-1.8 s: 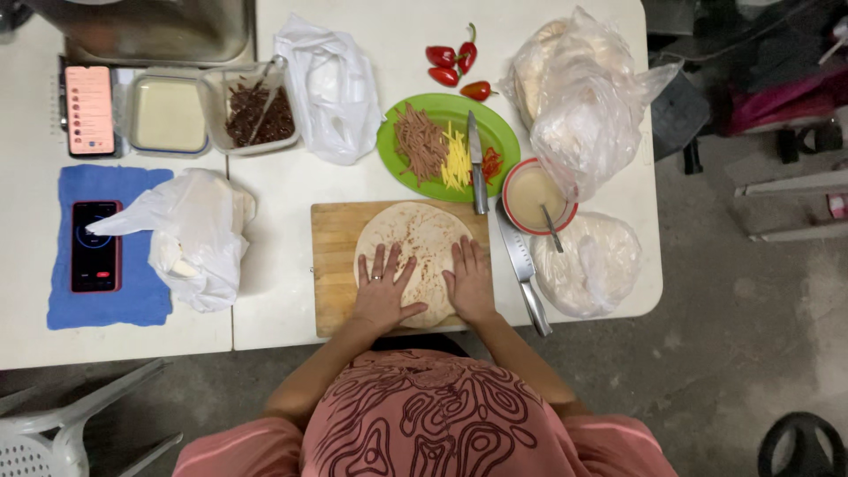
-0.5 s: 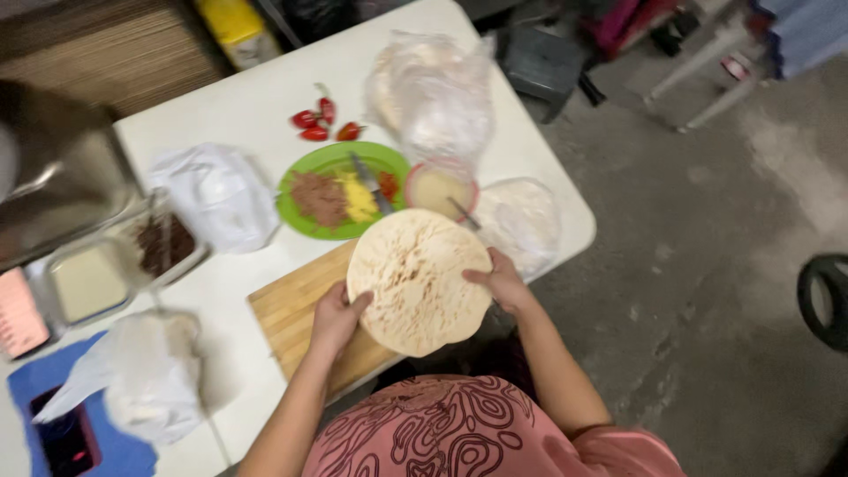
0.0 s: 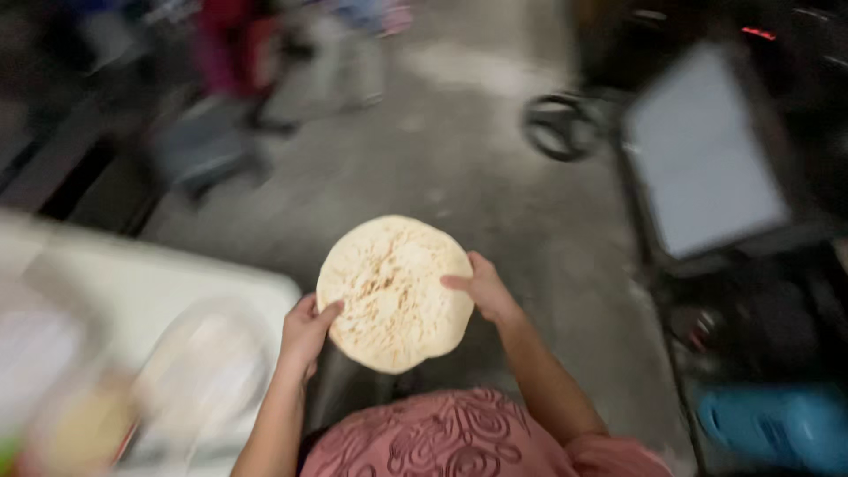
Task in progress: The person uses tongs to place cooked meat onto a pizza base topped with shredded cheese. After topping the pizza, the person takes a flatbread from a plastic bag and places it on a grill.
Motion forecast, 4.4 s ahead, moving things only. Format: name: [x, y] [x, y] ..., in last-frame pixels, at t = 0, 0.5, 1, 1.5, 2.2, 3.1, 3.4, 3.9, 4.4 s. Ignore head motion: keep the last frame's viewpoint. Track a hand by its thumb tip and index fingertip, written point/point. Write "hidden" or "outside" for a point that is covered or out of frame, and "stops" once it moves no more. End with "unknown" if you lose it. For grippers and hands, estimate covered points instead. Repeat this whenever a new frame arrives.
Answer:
round flatbread: [395, 293] [551, 222] [655, 124] [750, 26] outside [790, 11] [791, 11] [803, 15] [812, 15]
left hand: [340, 304]/[338, 298] [507, 202]/[504, 203] [619, 104]/[614, 109] [711, 15]/[703, 22] outside [755, 25]/[739, 36] [744, 33]/[734, 42] [753, 51]/[748, 62] [769, 66]/[767, 76]
right hand: [442, 279]/[449, 263] [586, 239]/[596, 236] [682, 151]/[687, 154] [772, 51]/[780, 56] [816, 9]/[819, 16] [776, 101]/[790, 102] [783, 99]/[797, 99] outside outside

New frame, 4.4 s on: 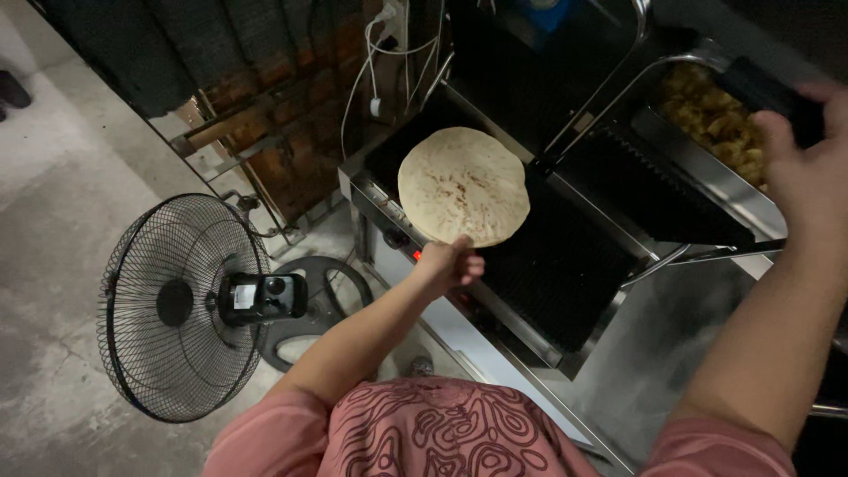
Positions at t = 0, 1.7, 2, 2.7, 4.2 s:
steel grill press lid with black handle: [682, 170] [708, 158] [706, 164] [684, 161] hidden
steel grill press lid with black handle: [537, 69] hidden hidden [460, 144] hidden
right hand: [760, 128]/[797, 104] [759, 118]/[804, 100] [764, 119]/[806, 93] [789, 119]/[823, 98] outside

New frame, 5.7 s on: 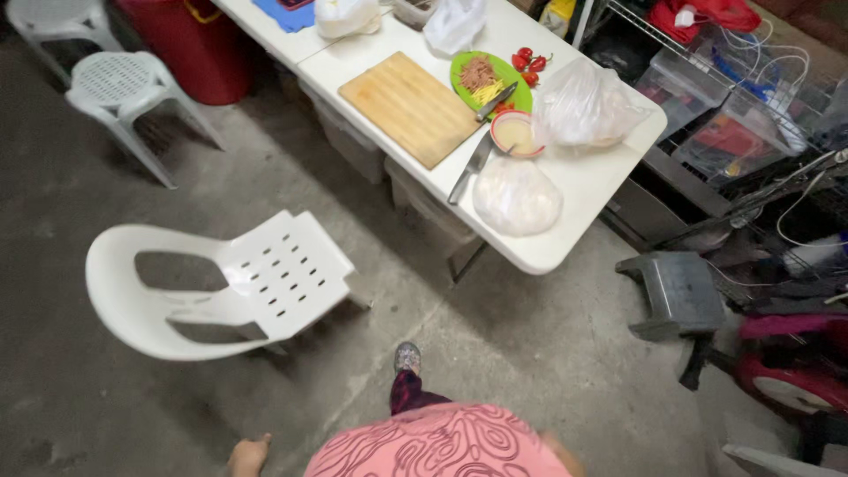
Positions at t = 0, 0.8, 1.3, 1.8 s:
left hand: [278, 421]/[250, 430] [305, 245]/[295, 258] [375, 75]/[378, 70] [549, 149]/[558, 116]
right hand: [523, 434]/[525, 430] [549, 249]/[551, 259] [576, 195]/[578, 199] [601, 143]/[632, 130]

